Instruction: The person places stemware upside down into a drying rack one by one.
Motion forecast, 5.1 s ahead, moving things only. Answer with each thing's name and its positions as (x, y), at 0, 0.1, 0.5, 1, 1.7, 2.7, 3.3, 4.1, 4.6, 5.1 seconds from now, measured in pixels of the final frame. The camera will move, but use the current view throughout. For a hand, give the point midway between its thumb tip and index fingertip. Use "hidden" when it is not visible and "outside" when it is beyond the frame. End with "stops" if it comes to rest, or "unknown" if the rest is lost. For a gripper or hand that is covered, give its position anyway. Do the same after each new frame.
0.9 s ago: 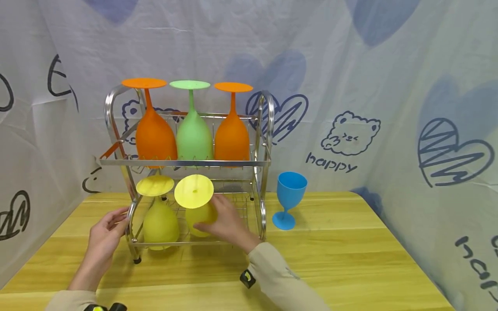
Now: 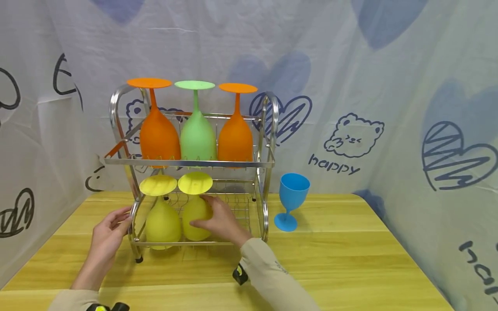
left hand: (137, 207) (137, 207) (137, 209) (136, 209) (136, 209) (128, 206) (142, 205) (167, 215) (178, 218) (189, 219)
right hand: (196, 205) (196, 205) (197, 204) (195, 203) (204, 200) (275, 193) (301, 187) (293, 193) (294, 195) (296, 200)

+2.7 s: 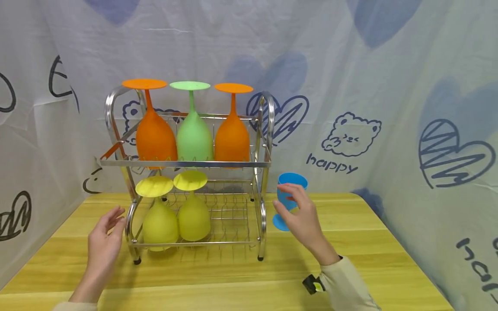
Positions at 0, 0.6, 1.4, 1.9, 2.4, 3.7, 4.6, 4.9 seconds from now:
blue plastic goblet: (288, 195) (288, 195) (290, 198) (292, 200) (294, 206) (268, 223) (261, 236) (260, 236)
left hand: (125, 208) (139, 207) (164, 216) (175, 219) (186, 220) (219, 217) (243, 228) (245, 228)
right hand: (272, 193) (298, 187) (291, 192) (292, 195) (294, 200) (264, 221) (253, 233) (253, 234)

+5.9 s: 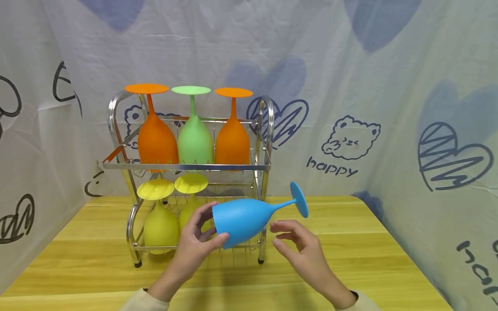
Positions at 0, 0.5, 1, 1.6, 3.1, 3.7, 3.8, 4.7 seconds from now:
blue plastic goblet: (251, 219) (261, 222) (263, 224) (262, 225) (234, 218) (228, 216) stops
left hand: (224, 215) (231, 218) (230, 217) (162, 207) (136, 218) (136, 215) stops
right hand: (269, 227) (267, 217) (264, 215) (262, 216) (233, 208) (227, 210) (228, 209) (229, 206)

